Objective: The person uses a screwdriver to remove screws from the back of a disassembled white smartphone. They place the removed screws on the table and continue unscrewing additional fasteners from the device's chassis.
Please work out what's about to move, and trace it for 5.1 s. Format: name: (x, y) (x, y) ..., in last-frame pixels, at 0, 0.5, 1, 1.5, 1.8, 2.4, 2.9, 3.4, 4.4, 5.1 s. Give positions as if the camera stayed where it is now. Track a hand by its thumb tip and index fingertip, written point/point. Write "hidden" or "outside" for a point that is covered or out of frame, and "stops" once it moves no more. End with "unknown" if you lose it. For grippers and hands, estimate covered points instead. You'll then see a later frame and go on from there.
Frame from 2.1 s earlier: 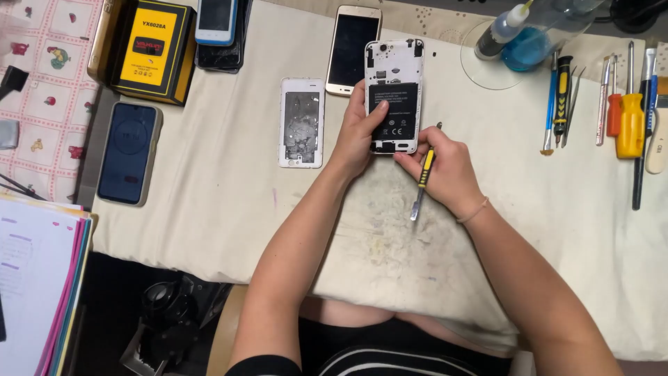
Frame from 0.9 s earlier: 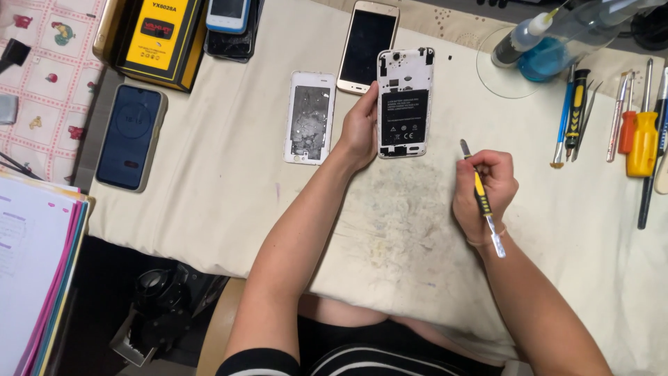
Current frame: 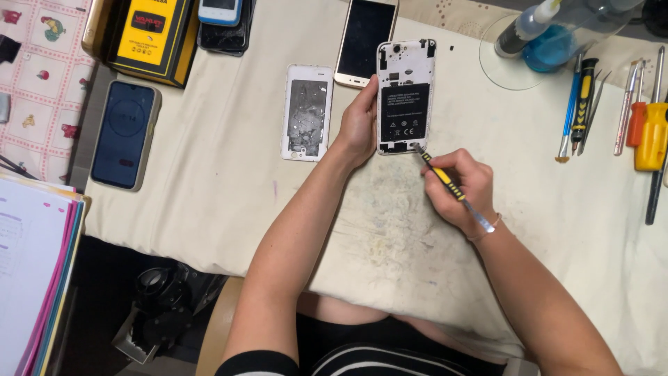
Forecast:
white smartphone with open back: (405, 97) (407, 94) (410, 96) (416, 100) (413, 101) (414, 102) (422, 108) (405, 97) (391, 90) (390, 89)
black phone battery: (404, 112) (406, 111) (409, 114) (412, 118) (411, 117) (411, 117) (419, 125) (404, 113) (394, 101) (394, 102)
metal pry tool with yellow and black grip: (450, 186) (428, 183) (448, 131) (464, 100) (445, 109) (418, 126) (429, 101) (464, 115) (439, 160) (438, 172)
left hand: (375, 78)/(401, 75) (376, 76)/(405, 72) (380, 77)/(407, 75) (385, 81)/(412, 78) (385, 78)/(413, 82) (386, 78)/(413, 79) (401, 86)/(426, 99) (373, 78)/(402, 74) (357, 72)/(406, 73) (360, 71)/(404, 73)
right hand: (429, 171)/(434, 166) (422, 182)/(421, 172) (452, 153)/(451, 130) (464, 143)/(467, 114) (452, 151)/(456, 121) (436, 157)/(430, 136) (433, 142)/(430, 114) (450, 147)/(456, 134) (454, 168)/(451, 171) (436, 166)/(438, 172)

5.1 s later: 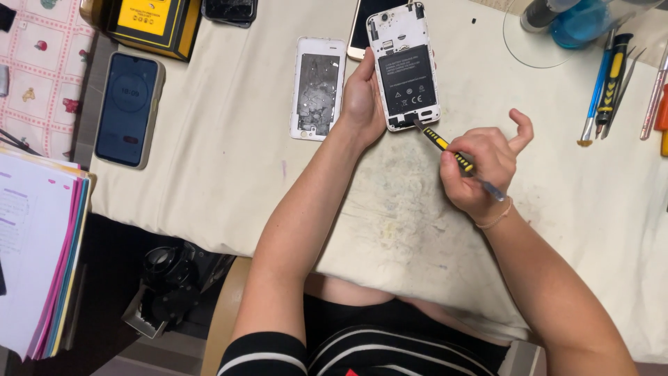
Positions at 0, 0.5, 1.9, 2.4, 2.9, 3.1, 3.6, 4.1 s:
black phone battery: (407, 80) (411, 83) (411, 91) stops
metal pry tool with yellow and black grip: (452, 155) (441, 156) (427, 169) (427, 169) (436, 155) (441, 156) (438, 171) (436, 171)
left hand: (372, 47)/(418, 49) (376, 46)/(413, 48) (381, 45)/(438, 58) (381, 46)/(436, 57) (382, 47)/(436, 60) stops
right hand: (451, 148)/(452, 155) (429, 142)/(423, 136) (417, 153)/(407, 141) (419, 156)/(406, 143) (430, 156)/(419, 137) (432, 149)/(424, 128) (430, 161)/(414, 146) (426, 160)/(412, 149)

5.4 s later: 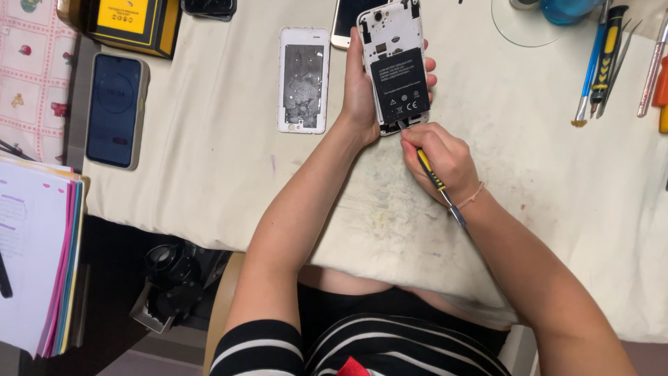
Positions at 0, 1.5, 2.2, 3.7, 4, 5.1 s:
white smartphone with open back: (395, 67) (417, 77) (400, 78) (436, 73) (428, 75) (441, 104)
black phone battery: (400, 86) (304, 46) stops
metal pry tool with yellow and black grip: (430, 171) (339, 99) (311, 86) (647, 54) (641, 55) (641, 55)
black and yellow precision screwdriver: (607, 56) (607, 56) (607, 56) (607, 56) (607, 56) (639, 92)
left hand: (355, 27)/(426, 46) (445, 88)/(428, 41) (416, 70)/(424, 62) (422, 48)/(419, 72) (407, 45)/(432, 47) (449, 133)/(436, 65)
right hand: (409, 138)/(407, 136) (309, 74)/(297, 49) (286, 82)/(293, 82) (636, 76)/(655, 68) (610, 70)/(610, 75) (644, 89)/(646, 89)

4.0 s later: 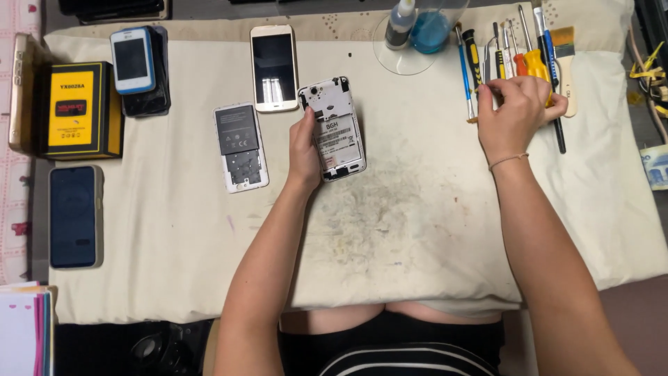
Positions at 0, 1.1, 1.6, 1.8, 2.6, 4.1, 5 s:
white smartphone with open back: (333, 128) (360, 145) (357, 130) stops
black and yellow precision screwdriver: (473, 61) (498, 101) (452, 118) (447, 121) (440, 120) hidden hidden
left hand: (311, 109)/(335, 104) (378, 166)/(345, 116) (354, 150)/(370, 134) (358, 148)/(372, 134) (360, 145)/(371, 134) (422, 118)/(437, 108) (416, 119)/(425, 113)
right hand: (483, 85)/(485, 88) (505, 96)/(508, 95) (419, 133)/(442, 118) (413, 137)/(433, 124) (410, 135)/(424, 124) (410, 120)/(416, 127) (406, 135)/(412, 126)

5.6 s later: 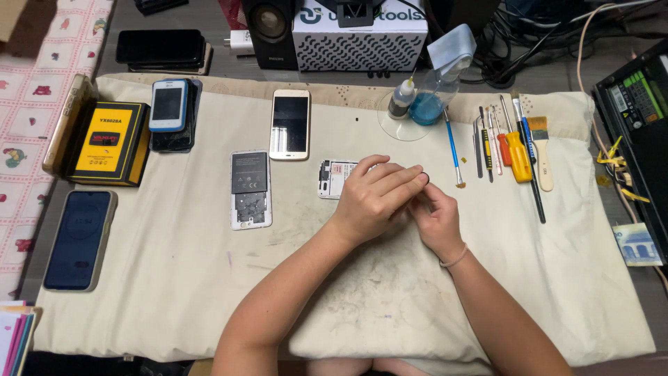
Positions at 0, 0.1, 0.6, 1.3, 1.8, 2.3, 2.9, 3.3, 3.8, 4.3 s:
left hand: (419, 183)/(427, 179) (418, 183)/(428, 176) (405, 174)/(428, 171) (404, 176)/(421, 169) (405, 181)/(423, 164) (407, 183)/(427, 168) (404, 185)/(427, 171) (405, 189)/(426, 172) (407, 187)/(427, 171) (403, 183)/(427, 168)
right hand: (407, 197)/(400, 191) (408, 197)/(412, 181) (398, 195)/(407, 182) (401, 191)/(408, 182) (402, 192)/(406, 182) (405, 190)/(411, 180) (405, 194)/(403, 183) (402, 196)/(405, 183) (403, 195)/(402, 182) (400, 198)/(404, 177)

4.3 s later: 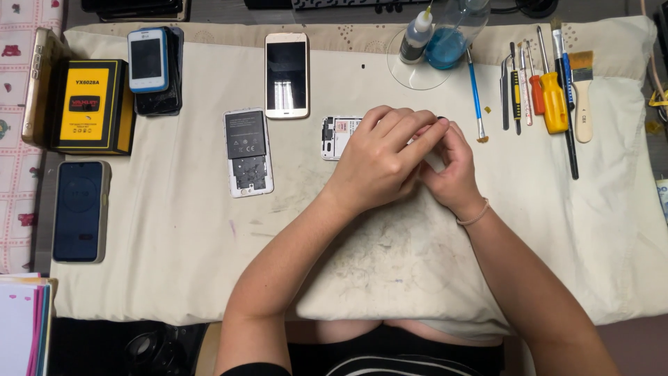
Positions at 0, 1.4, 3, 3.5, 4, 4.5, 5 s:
left hand: (417, 140)/(447, 120) (389, 158)/(391, 123) (390, 159)/(391, 123) (390, 159)/(393, 121) (428, 141)/(444, 131) (430, 149)/(456, 124) (423, 153)/(453, 124)
right hand: (412, 156)/(418, 131) (426, 141)/(431, 132) (429, 138)/(435, 129) (418, 146)/(423, 138) (416, 153)/(422, 146) (422, 152)/(423, 132) (419, 153)/(432, 134)

